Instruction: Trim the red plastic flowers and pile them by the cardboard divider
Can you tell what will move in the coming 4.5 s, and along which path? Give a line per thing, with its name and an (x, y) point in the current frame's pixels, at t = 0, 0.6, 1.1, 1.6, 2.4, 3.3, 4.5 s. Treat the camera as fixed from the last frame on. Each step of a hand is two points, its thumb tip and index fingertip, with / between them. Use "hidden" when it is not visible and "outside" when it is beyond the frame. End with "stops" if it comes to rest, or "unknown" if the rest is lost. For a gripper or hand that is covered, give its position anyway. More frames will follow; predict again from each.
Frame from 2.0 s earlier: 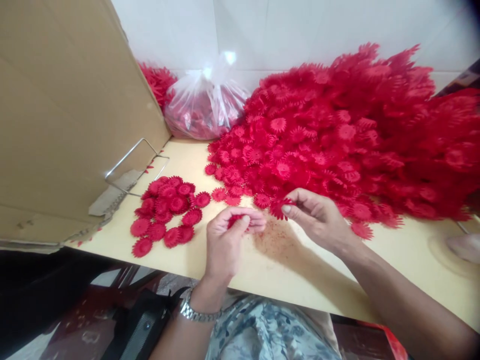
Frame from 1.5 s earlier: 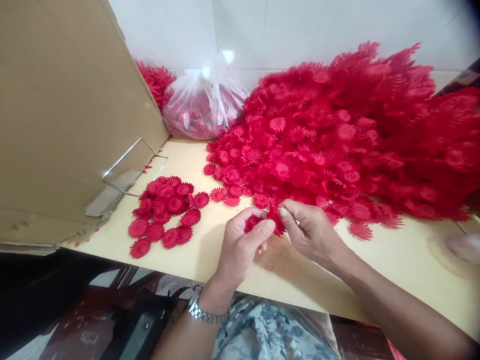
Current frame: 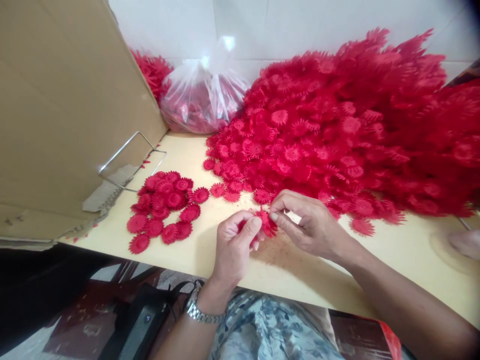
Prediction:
stack of red plastic flowers: (261, 224) (246, 219) (244, 205) (249, 217) hidden (255, 221) (251, 226)
red plastic flower piece: hidden (270, 211) (281, 205) (282, 207) hidden hidden hidden
left hand: (261, 217)/(258, 232) (254, 213)/(254, 212) (263, 200)/(261, 189) (268, 215)/(267, 215) unknown
right hand: (275, 215)/(275, 222) (274, 207)/(276, 214) (281, 206)/(284, 213) (279, 212)/(283, 218) (283, 147)/(283, 143) (265, 212)/(261, 212) (283, 173)/(275, 169)

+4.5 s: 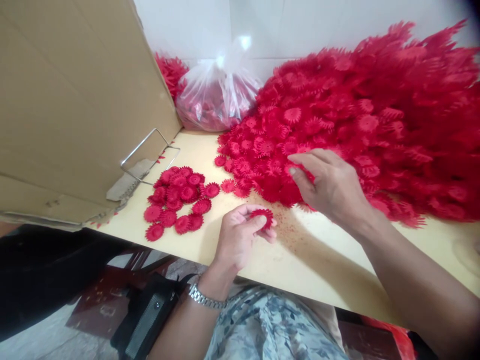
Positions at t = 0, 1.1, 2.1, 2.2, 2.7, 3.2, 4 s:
stack of red plastic flowers: (261, 219) (260, 222) (262, 220) (259, 221) (264, 224) (255, 219) (261, 188)
left hand: (270, 215)/(265, 215) (270, 217)/(265, 220) (268, 219)/(260, 231) (268, 216)/(258, 232) (265, 214)/(263, 231) (261, 214)/(259, 218) (265, 171)/(262, 193)
right hand: (294, 169)/(286, 165) (286, 186)/(277, 181) (288, 178)/(281, 169) (279, 199)/(275, 199) (284, 191)/(286, 201) (275, 196)/(269, 192) (292, 160)/(289, 164)

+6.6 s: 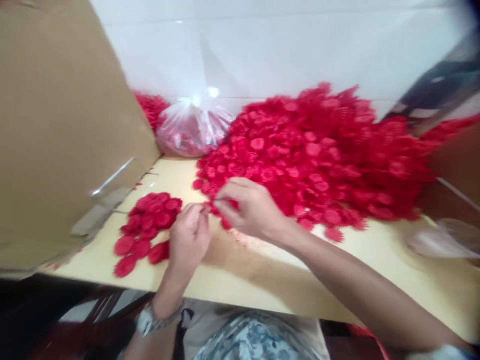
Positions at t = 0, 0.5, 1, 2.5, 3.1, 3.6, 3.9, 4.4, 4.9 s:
layered red plastic flower: (208, 208) (210, 197) (213, 184) (277, 238) (262, 238) (254, 237) (245, 241) (243, 239) hidden

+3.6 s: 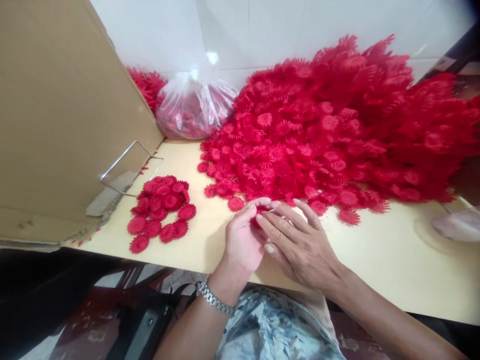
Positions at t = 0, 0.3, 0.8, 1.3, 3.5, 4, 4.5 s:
layered red plastic flower: (259, 217) (250, 221) (248, 219) hidden hidden hidden (260, 216)
left hand: (258, 206)/(267, 202) (245, 199)/(255, 212) (237, 192)/(251, 207) (209, 187)/(207, 168) (247, 218)/(267, 191) (241, 226)/(257, 186) unknown
right hand: (267, 242)/(257, 220) (283, 232)/(268, 212) (259, 199)/(244, 193) (218, 217)/(209, 184) (266, 173)/(259, 153) (262, 190)/(255, 158) (265, 197)/(255, 164)

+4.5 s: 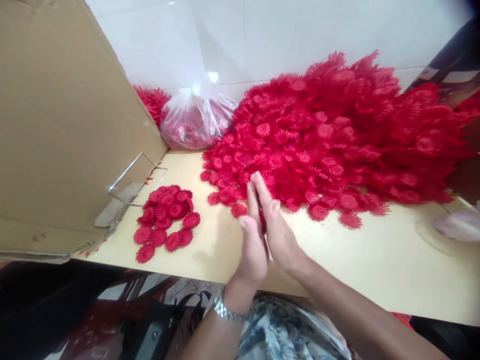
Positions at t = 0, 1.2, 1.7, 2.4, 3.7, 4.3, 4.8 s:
layered red plastic flower: (263, 222) (255, 218) (251, 225) (248, 214) (257, 217) (253, 232) (258, 239)
right hand: (267, 204)/(257, 173) (268, 213)/(260, 202) (268, 219)/(256, 210) (246, 217)/(246, 177) (265, 219)/(263, 204) (269, 224)/(264, 220) (262, 226)/(263, 232)

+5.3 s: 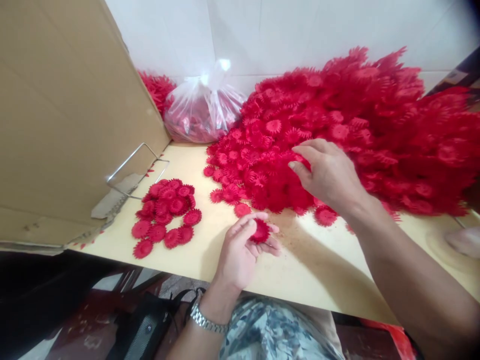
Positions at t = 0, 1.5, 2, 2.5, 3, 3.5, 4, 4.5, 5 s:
layered red plastic flower: (259, 231) (256, 229) (248, 236) (253, 233) (252, 231) (250, 232) (250, 238) (244, 236) (242, 232)
left hand: (259, 220)/(266, 218) (259, 224)/(256, 228) (254, 223)/(246, 236) (258, 229)/(258, 230) (256, 227)/(253, 227) (251, 225)/(250, 223) (256, 228)/(255, 226) (243, 224)/(240, 226) (240, 221)/(237, 227)
right hand: (291, 165)/(285, 160) (278, 194)/(272, 200) (274, 194)/(270, 194) (260, 223)/(256, 232) (260, 225)/(263, 229) (267, 222)/(257, 215) (261, 223)/(264, 226) (268, 218)/(254, 216) (273, 191)/(283, 207)

